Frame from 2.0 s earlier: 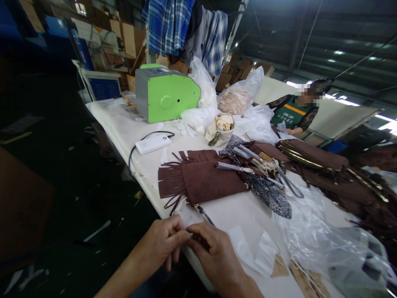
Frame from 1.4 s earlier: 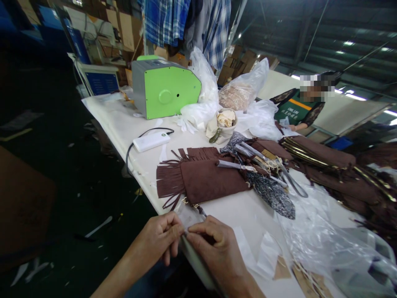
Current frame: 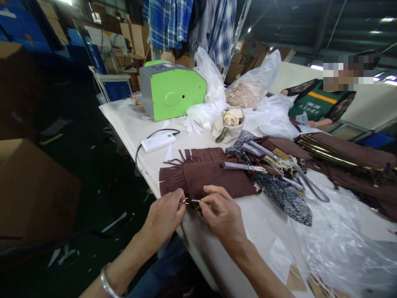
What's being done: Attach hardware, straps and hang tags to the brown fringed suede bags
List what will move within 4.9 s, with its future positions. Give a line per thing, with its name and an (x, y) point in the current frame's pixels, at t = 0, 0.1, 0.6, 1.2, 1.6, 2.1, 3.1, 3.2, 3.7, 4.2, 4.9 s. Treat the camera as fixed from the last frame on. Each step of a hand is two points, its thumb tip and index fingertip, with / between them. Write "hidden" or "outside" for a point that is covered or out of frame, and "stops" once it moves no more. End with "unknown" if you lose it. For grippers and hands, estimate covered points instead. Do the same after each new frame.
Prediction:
wrist strap in clear plastic sleeve: (182, 201) (180, 203) (176, 198) (176, 197) (174, 198) (130, 231) (155, 254) (152, 254) (142, 253) stops
kraft paper hang tag with string: (197, 201) (195, 200) (194, 200) hidden hidden hidden (195, 205) (213, 183) (206, 187) (196, 194) (192, 202)
left hand: (181, 202)/(182, 205) (180, 204)/(182, 204) (176, 202)/(182, 203) (178, 203)/(184, 202) (178, 203)/(180, 205) (185, 202)/(181, 207) (190, 207)/(193, 211) (190, 206)/(193, 210) (189, 206)/(191, 210) (186, 198)/(185, 196) (187, 207)/(187, 196)
right hand: (205, 201)/(202, 203) (203, 200)/(199, 203) (196, 199)/(192, 202) (192, 198)/(188, 203) (187, 201)/(185, 203) (186, 205)/(185, 204) (200, 206)/(196, 203) (206, 199)/(198, 196) (204, 197)/(202, 201) (185, 205)/(182, 209) (198, 195)/(195, 197)

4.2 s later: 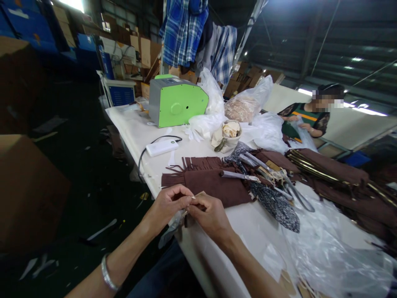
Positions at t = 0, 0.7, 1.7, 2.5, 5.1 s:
kraft paper hang tag with string: (200, 196) (195, 203) (197, 213) (193, 219) hidden
left hand: (192, 198)/(190, 198) (192, 207)/(191, 198) (195, 205)/(192, 211) (188, 219)/(194, 213) unknown
right hand: (189, 206)/(186, 210) (201, 198)/(198, 199) (205, 208)/(207, 209) (195, 216)/(201, 213) (328, 214)/(331, 224)

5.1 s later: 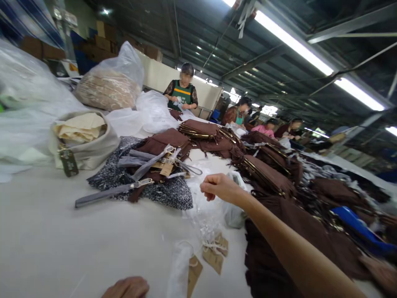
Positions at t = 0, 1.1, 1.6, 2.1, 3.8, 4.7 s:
brown fringed suede bag: (292, 252) hidden hidden outside hidden hidden
clear plastic sleeve: (180, 267) outside outside (182, 271) hidden hidden

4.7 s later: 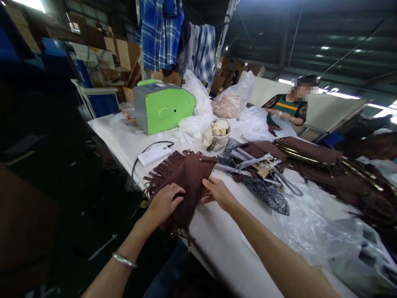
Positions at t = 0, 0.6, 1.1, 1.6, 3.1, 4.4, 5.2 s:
brown fringed suede bag: (181, 186) (182, 185) (186, 182) (187, 184) (186, 178) (207, 187) (201, 187)
brown wrist strap with gold clasp: hidden hidden hidden hidden (184, 250) (260, 292) (266, 258)
left hand: (180, 196)/(185, 194) (187, 186)/(189, 185) (187, 182)/(188, 183) (187, 181)/(188, 182) (193, 218)/(198, 215) (225, 222)/(233, 215) (241, 204)/(246, 205)
right hand: (201, 179)/(201, 183) (209, 171)/(215, 163) (214, 164)/(215, 164) (202, 169)/(205, 162) (214, 171)/(214, 171) (235, 240)/(235, 237) (245, 207)/(244, 206)

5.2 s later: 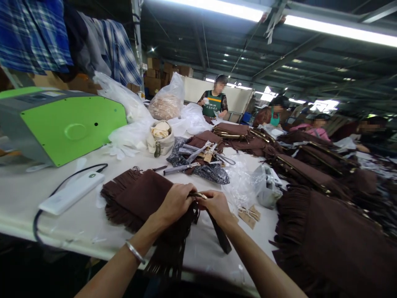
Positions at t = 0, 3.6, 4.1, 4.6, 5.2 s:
brown fringed suede bag: (146, 203) (160, 197) (160, 197) (160, 197) (166, 200)
brown wrist strap with gold clasp: (218, 230) (224, 224) (225, 246) (227, 280) (181, 272)
right hand: (195, 197)/(196, 197) (208, 193)/(215, 194) unknown

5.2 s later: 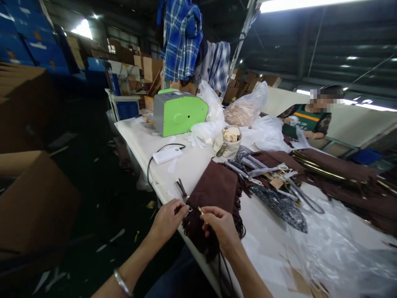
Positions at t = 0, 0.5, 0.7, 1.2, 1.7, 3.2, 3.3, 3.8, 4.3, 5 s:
brown fringed suede bag: (214, 197) (220, 196) (220, 195) (219, 194) (220, 193) (199, 178) (201, 177) (206, 179) stops
brown wrist strap with gold clasp: (223, 269) (208, 212) (210, 214) (205, 214) (204, 216) (202, 249) (202, 246) (216, 237) (210, 244) (199, 244)
clear plastic sleeve: hidden hidden hidden hidden hidden hidden (282, 270) (275, 256) (254, 267) (164, 287)
left hand: (187, 205)/(186, 213) (199, 205)/(197, 211) (201, 207)/(199, 213) (199, 204)/(194, 209) (201, 204)/(195, 208) (207, 215)/(208, 213) (208, 213)/(209, 211) (214, 218)/(216, 212) (242, 264)/(254, 267) (165, 237)/(167, 242)
right hand: (204, 214)/(201, 212) (209, 209)/(202, 201) (210, 210)/(204, 202) (206, 208)/(201, 201) (205, 209)/(200, 205) (248, 214)/(242, 211) (276, 226)/(268, 227) (289, 279)/(283, 269) (259, 289)/(255, 293) (192, 248)/(187, 246)

